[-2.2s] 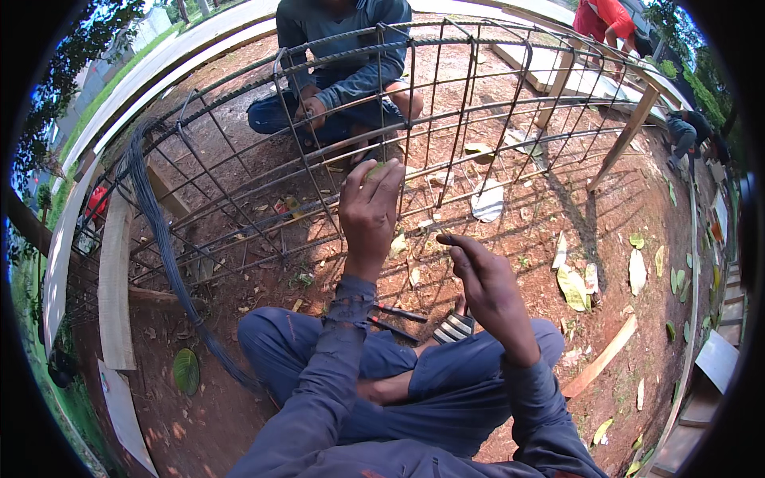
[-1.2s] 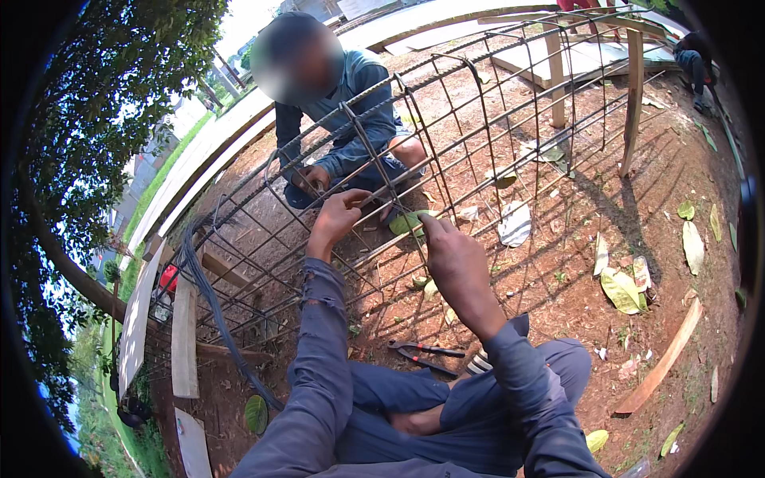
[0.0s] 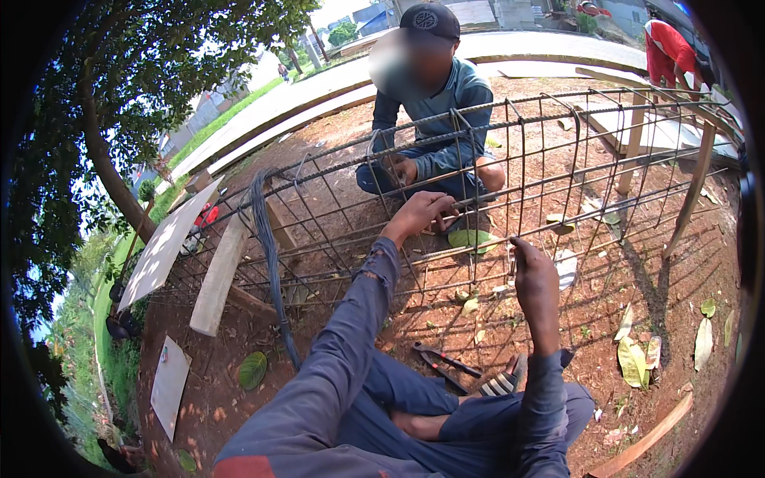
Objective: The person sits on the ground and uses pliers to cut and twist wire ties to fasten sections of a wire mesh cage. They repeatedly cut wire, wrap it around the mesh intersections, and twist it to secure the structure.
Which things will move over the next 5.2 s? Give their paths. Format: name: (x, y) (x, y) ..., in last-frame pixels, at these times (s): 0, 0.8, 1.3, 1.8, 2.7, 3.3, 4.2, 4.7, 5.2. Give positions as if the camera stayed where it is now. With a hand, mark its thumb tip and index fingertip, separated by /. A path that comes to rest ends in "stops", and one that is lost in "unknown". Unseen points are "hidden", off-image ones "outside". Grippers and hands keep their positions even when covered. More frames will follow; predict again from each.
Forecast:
thin dark tie wire: (493, 233) (496, 232) (496, 234) (517, 322) (586, 388) outside outside hidden hidden
left hand: (452, 202)/(454, 207) (452, 209)/(451, 199) (450, 216)/(446, 209) (501, 293)/(515, 273) (500, 356)/(513, 352) (556, 425)/(574, 423) (603, 449)/(626, 443) (616, 446)/(625, 440) (606, 470)/(610, 462)
right hand: (518, 251)/(515, 240) (521, 261)/(514, 248) (525, 262)/(519, 246) (528, 341)/(525, 323) (603, 407)/(602, 391) outside unknown

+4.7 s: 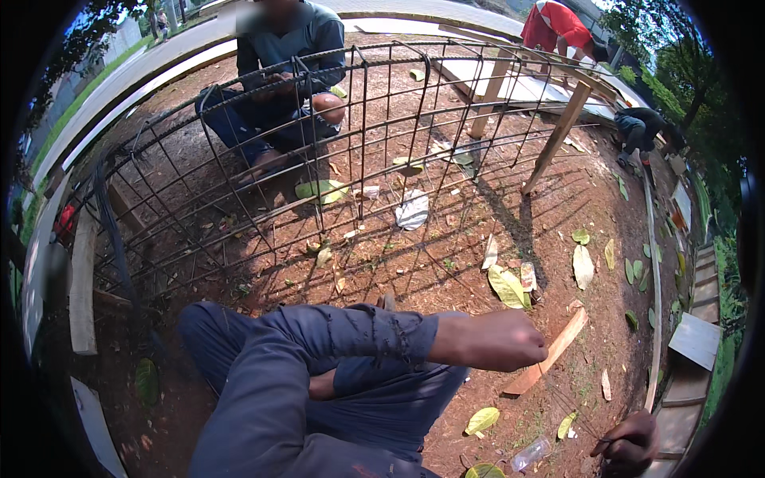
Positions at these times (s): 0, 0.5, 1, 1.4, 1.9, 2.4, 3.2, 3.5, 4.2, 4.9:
thin dark tie wire: (574, 406) (605, 394) (579, 398) (577, 383) (551, 392) (571, 407) (575, 397) (601, 390) (587, 410) (599, 383)
left hand: (523, 367)/(531, 359) (525, 390)/(525, 381) (541, 379)/(542, 367) (530, 367)/(536, 361) (539, 347)/(554, 341) (553, 373)/(573, 364) (561, 392)/(567, 384) (540, 395)/(546, 388) (562, 414)/(564, 405) (559, 389)/(567, 376)
right hand: (605, 441)/(596, 441) (636, 386)/(634, 385) (589, 412)/(588, 412) (595, 407)/(593, 405) (549, 446)/(542, 444) (574, 436)/(567, 426) (582, 417)/(577, 414) (622, 402)/(618, 396) (588, 423)/(582, 416) (598, 388)/(592, 383)

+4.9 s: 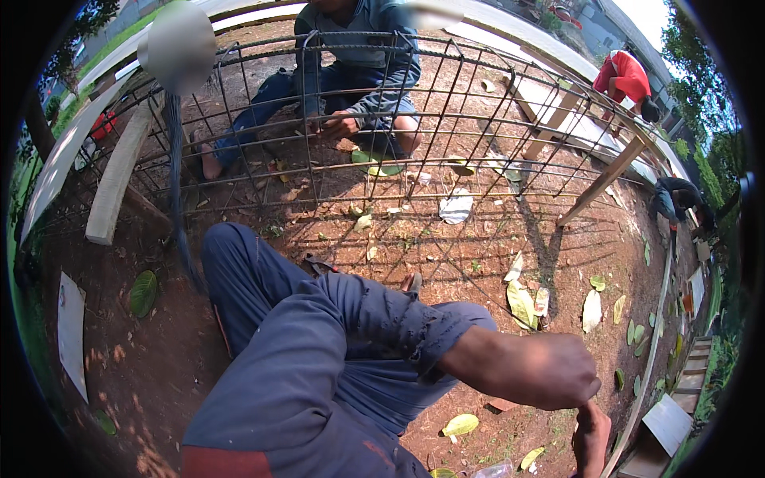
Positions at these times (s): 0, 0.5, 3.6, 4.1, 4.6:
thin dark tie wire: (589, 403) (582, 387) (590, 288) (585, 231) (553, 321)
left hand: (556, 393)/(566, 382) (531, 394)/(537, 385) (525, 259)/(533, 252) (543, 194)/(536, 188) (499, 270)/(491, 256)
right hand: (584, 411)/(579, 406) (614, 391)/(613, 388) unknown

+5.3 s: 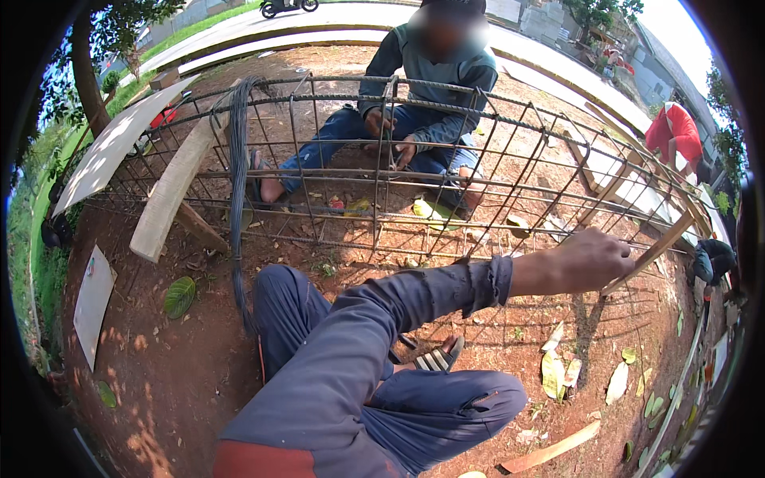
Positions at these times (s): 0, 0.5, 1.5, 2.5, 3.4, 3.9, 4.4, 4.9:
thin dark tie wire: (639, 353) (603, 388) (485, 339) (522, 330) (473, 312) (441, 242) (429, 322) (443, 337)
left hand: (610, 283)/(616, 284) (620, 292)/(633, 290) (443, 160)/(438, 158) (460, 184)/(461, 176) (445, 165)/(454, 166) (432, 256)/(450, 266) (414, 335)/(426, 345) (414, 342)/(422, 351)
right hand: outside outside outside outside outside (535, 436)/(551, 411) (442, 318)/(439, 310) (473, 355)/(468, 336)

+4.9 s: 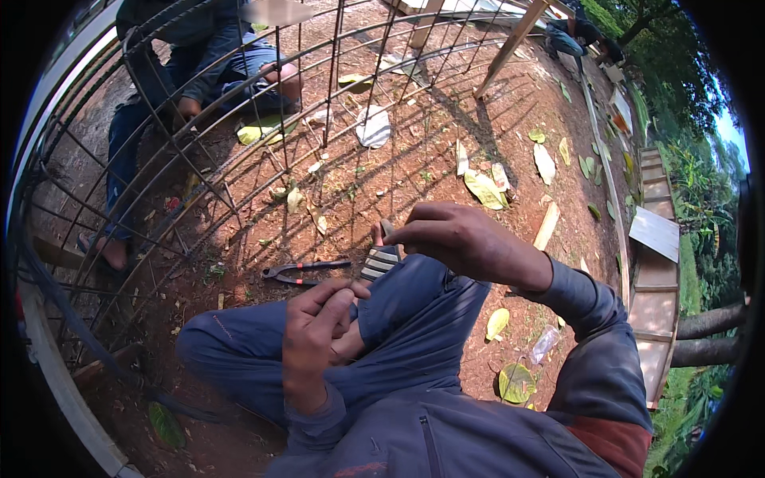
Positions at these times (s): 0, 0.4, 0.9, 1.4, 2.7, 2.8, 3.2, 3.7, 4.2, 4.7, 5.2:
thin dark tie wire: (368, 263) (417, 362) (408, 363) (450, 318) (476, 249) (493, 237) (497, 257) (456, 282) (458, 263) (487, 211) (528, 215)
left hand: (346, 293)/(361, 292) (184, 258)/(192, 245) (157, 261)/(157, 251) (357, 287)/(345, 251) (430, 274)/(428, 264) (450, 282)/(447, 270) (464, 312)/(468, 294) (441, 291)/(444, 282) (445, 262)/(444, 247) (414, 253)/(420, 237) (398, 266)/(415, 257)
right hand: (414, 254)/(391, 241) (527, 327)/(518, 314) (496, 372)/(484, 383) (506, 337)/(489, 347) (520, 255)/(495, 265) (533, 242)/(513, 243) (533, 217)/(513, 203) (468, 275)/(458, 269) (488, 272)/(469, 297) (545, 220)/(534, 225) (614, 194)/(607, 184)

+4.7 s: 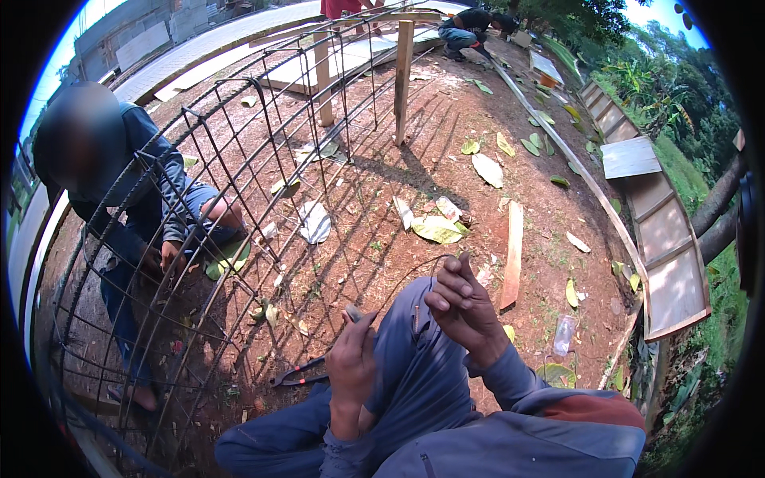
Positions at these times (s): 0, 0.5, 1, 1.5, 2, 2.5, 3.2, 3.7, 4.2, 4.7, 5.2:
thin dark tie wire: (412, 270) (446, 258) (414, 322) (383, 331) (381, 275) (414, 309) (388, 289) (394, 319) (365, 301) (381, 319) (352, 332)
left hand: (370, 330)/(370, 315) (361, 346)/(369, 334) (357, 372)/(365, 363) (305, 328)/(306, 318) (348, 328)/(347, 316) (383, 367)/(388, 349) (352, 341)/(350, 331) (322, 379)/(324, 375) (285, 319)/(284, 307) (376, 363)/(378, 356) (336, 362)/(330, 343)
right hand: (468, 252)/(453, 266) (528, 187)/(513, 183) (428, 246)/(427, 250) (446, 339)/(440, 337) (427, 262)/(411, 283) (415, 245)/(399, 258) (416, 301)/(411, 281) (444, 315)/(445, 305) (434, 302)/(433, 332) (386, 264)/(378, 283) (369, 335)/(372, 325)

